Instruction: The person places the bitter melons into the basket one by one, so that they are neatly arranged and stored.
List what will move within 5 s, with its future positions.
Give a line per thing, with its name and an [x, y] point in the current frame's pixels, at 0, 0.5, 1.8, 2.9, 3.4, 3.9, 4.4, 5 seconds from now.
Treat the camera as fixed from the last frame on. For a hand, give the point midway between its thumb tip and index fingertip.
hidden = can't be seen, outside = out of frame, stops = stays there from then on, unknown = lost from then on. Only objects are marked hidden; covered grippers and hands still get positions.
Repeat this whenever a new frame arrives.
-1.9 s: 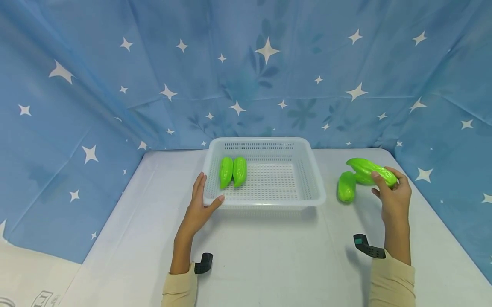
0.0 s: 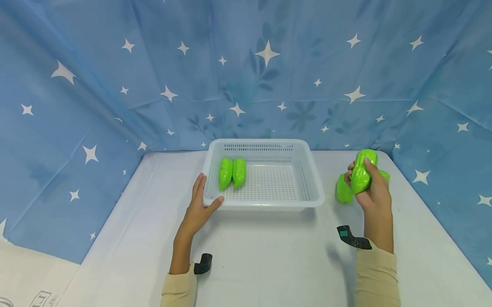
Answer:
green bitter melon: [363, 171] [351, 164] [285, 148] [258, 166] [255, 171] stops
right hand: [371, 157] [362, 152] [290, 142] [262, 161] [263, 162] [258, 166] stops

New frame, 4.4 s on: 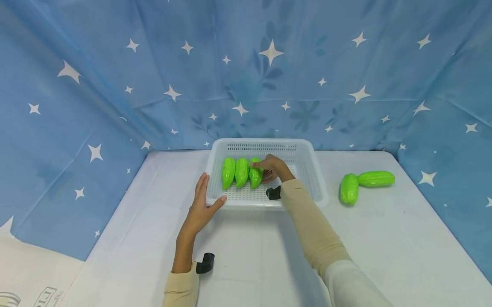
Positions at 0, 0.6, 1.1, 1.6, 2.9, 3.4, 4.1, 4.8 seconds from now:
right hand: [260, 166] [260, 166] [267, 160] [280, 150] [379, 184] [376, 191] [365, 187] [355, 187]

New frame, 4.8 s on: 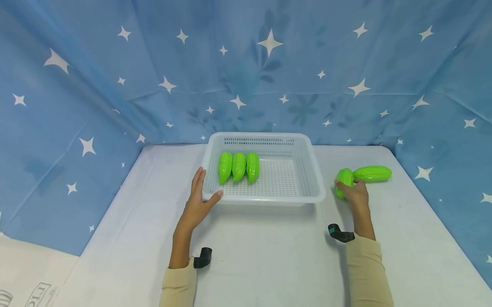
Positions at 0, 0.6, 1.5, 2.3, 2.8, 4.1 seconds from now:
green bitter melon: [344, 183] [343, 176] [357, 166] [366, 168] [368, 171] [350, 166]
right hand: [352, 182] [352, 175] [373, 165] [388, 165] [399, 167] [364, 153]

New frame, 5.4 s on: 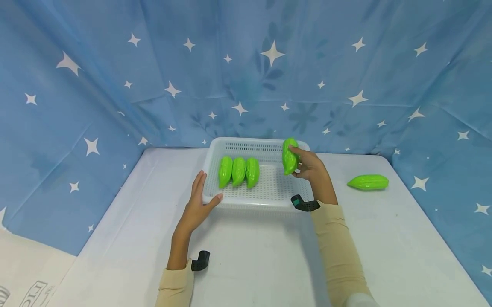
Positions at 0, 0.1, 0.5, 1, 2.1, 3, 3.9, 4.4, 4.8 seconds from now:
green bitter melon: [290, 156] [287, 157] [279, 157] [269, 158] [268, 172] stops
right hand: [296, 148] [293, 149] [282, 149] [272, 151] [271, 165] [269, 166] [271, 165] [272, 163] [275, 163]

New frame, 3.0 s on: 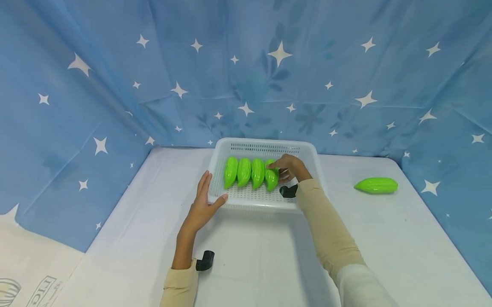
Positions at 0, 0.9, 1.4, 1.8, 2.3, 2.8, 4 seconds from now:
right hand: [274, 167] [277, 166] [278, 164] [281, 164] [284, 159] [301, 148] [401, 188]

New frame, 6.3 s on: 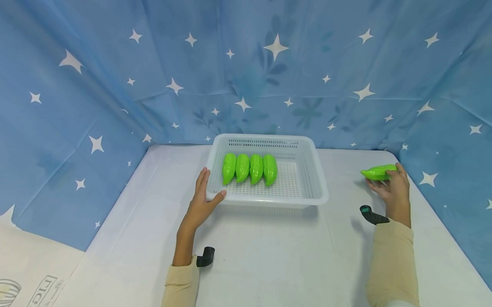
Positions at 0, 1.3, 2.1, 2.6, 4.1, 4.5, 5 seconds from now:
green bitter melon: [381, 172] [335, 144] [291, 150] [286, 162] [284, 171] stops
right hand: [397, 166] [346, 135] [296, 140] [289, 155] [285, 169] stops

